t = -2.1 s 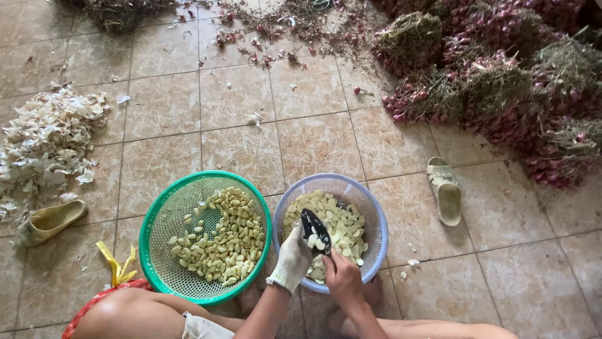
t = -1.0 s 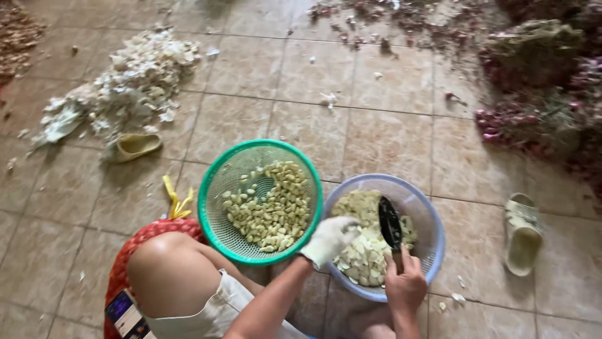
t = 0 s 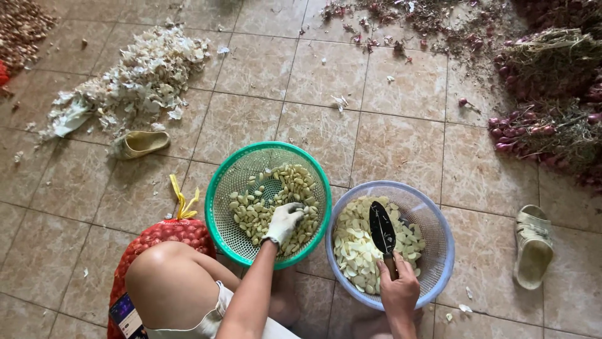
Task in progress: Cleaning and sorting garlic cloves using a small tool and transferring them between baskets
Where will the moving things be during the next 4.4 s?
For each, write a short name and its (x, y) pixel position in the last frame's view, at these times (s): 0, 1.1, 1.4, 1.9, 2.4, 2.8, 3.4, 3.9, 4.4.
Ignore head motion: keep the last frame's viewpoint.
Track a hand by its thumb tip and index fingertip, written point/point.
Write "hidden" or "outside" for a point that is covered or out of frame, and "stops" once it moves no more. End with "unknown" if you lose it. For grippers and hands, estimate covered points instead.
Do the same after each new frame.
black handheld slicer: (382, 230) (381, 230) (368, 245) (372, 241) (378, 239) (386, 237) (399, 233) (388, 229) (379, 233)
green mesh basket: (268, 205) (268, 205) (268, 205) (268, 205) (268, 205) (268, 205) (268, 205) (260, 192) (268, 211)
left hand: (305, 212)/(306, 209) (369, 242)/(378, 241) (355, 222)/(374, 224) (356, 225)/(370, 225) (365, 226)/(364, 242) (390, 245)/(386, 254) (338, 234)/(342, 235) (276, 244)/(279, 242) (313, 267)/(302, 261)
right hand: (379, 263)/(394, 250) (378, 261)/(385, 252) (368, 277)/(373, 263) (375, 273)/(377, 262) (378, 271)/(389, 259) (387, 271)/(398, 256) (394, 265)/(411, 254) (385, 262)/(401, 248) (378, 267)/(393, 255)

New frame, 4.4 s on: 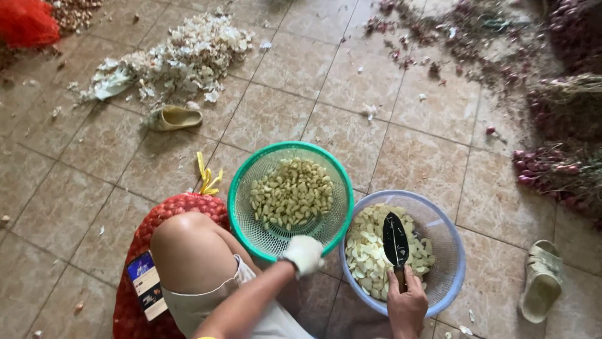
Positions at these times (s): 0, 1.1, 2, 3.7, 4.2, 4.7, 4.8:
black handheld slicer: (395, 241) (388, 238) (385, 253) (389, 255) (401, 248) (409, 245) (410, 246)
left hand: (325, 263)/(314, 256) (351, 241)/(352, 232) (360, 231)/(381, 234) (375, 223)/(405, 235) (374, 225)/(399, 239) (405, 259)/(405, 263) (400, 265)/(402, 263)
right hand: (390, 274)/(406, 265) (372, 269)/(380, 265) (383, 285)/(388, 276) (387, 283)/(400, 275) (398, 278)/(406, 269) (405, 278)/(419, 267) (406, 278)/(420, 266)

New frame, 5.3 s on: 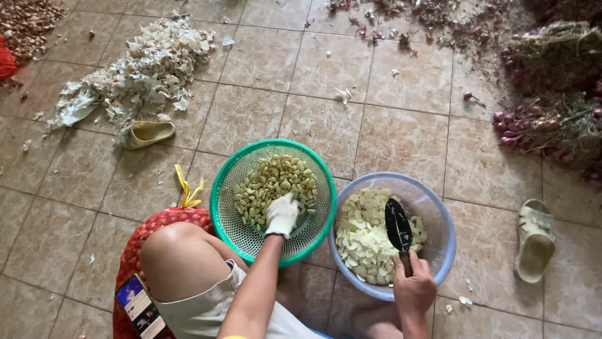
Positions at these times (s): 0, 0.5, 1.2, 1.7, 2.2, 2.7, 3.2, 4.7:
black handheld slicer: (398, 227) (389, 224) (383, 231) (372, 229) (367, 238) (368, 236) (373, 234) (392, 225)
left hand: (297, 202)/(296, 200) (306, 207)/(305, 205) (355, 218)/(360, 214) (351, 218)/(363, 220) (355, 211)/(375, 214) (359, 210)/(379, 215) (360, 209)/(379, 213) (285, 192)/(285, 192)
right hand: (395, 258)/(411, 248) (384, 257)/(398, 247) (377, 265)/(380, 256) (370, 260)/(382, 248) (366, 267)/(372, 258) (365, 266)/(378, 254) (371, 263)/(379, 255) (388, 257)/(404, 246)

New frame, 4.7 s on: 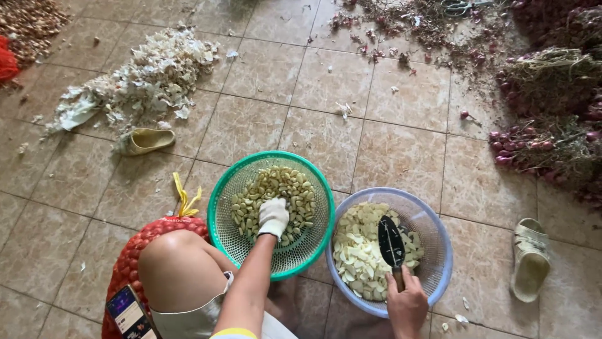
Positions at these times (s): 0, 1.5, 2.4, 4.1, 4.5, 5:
black handheld slicer: (391, 243) (360, 254) (371, 251) (372, 252) (383, 246) (395, 241)
left hand: (284, 206)/(284, 206) (342, 226)/(360, 233) (355, 223)/(374, 229) (356, 254)/(367, 238) (368, 228)/(367, 247) (392, 256)/(392, 258)
right hand: (387, 276)/(403, 265) (363, 283)/(370, 274) (371, 281)/(379, 272) (376, 283)/(383, 272) (383, 275)/(395, 266) (393, 275)/(405, 264)

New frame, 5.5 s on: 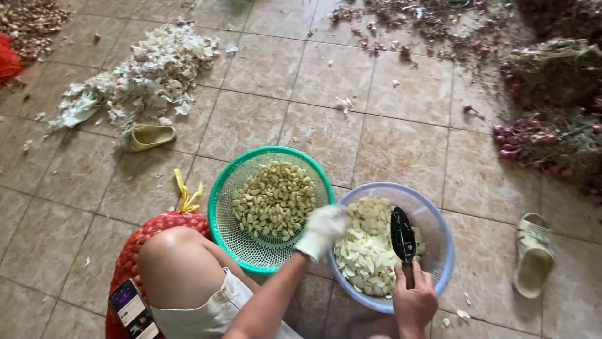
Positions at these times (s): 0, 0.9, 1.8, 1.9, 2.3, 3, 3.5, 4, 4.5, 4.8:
black handheld slicer: (403, 236) (395, 234) (380, 242) (380, 242) (357, 245) (366, 242) (366, 241) (380, 237) (379, 244) (388, 240)
left hand: (346, 220)/(348, 215) (302, 192)/(303, 192) (346, 219)/(353, 214) (349, 220)/(356, 215) (341, 214)/(349, 216) (358, 230)/(369, 233) (359, 226)/(367, 228) (369, 243)/(378, 246) (371, 234)/(378, 243) (388, 239)/(377, 258)
right hand: (397, 269)/(414, 259) (388, 267)/(405, 256) (375, 277)/(387, 266) (375, 278)/(388, 267) (360, 279)/(370, 266) (368, 273)/(368, 268) (366, 272)/(377, 261) (377, 267)/(389, 258) (380, 275)/(390, 266) (386, 272)/(401, 262)

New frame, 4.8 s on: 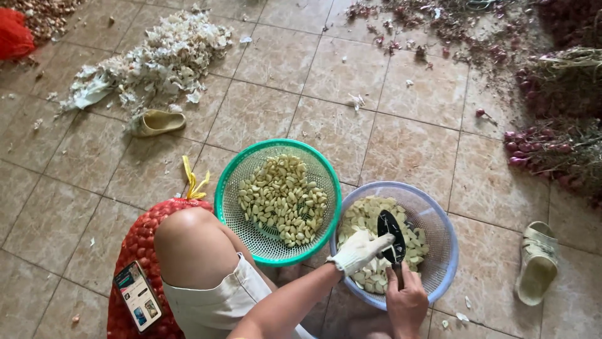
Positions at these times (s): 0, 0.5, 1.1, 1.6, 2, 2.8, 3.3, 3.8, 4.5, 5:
black handheld slicer: (391, 239) (399, 236) (395, 232) (359, 237) (357, 244) (379, 243) (371, 247) (378, 243) (403, 239) (402, 234)
left hand: (393, 238)/(380, 256) (372, 230)/(372, 227) (297, 188)/(297, 188) (349, 218)/(361, 212) (341, 214)/(364, 219) (356, 227)/(374, 230) (362, 220)/(379, 224) (369, 220)/(393, 231) (390, 253)/(395, 247) (319, 190)/(320, 184)
right hand: (389, 271)/(404, 262) (393, 268)/(410, 256) (390, 264)/(407, 254) (359, 269)/(367, 257) (360, 277)/(368, 264) (376, 273)/(382, 267) (372, 277)/(382, 264) (378, 274)/(388, 264) (398, 271)/(411, 261) (395, 266)/(412, 258)

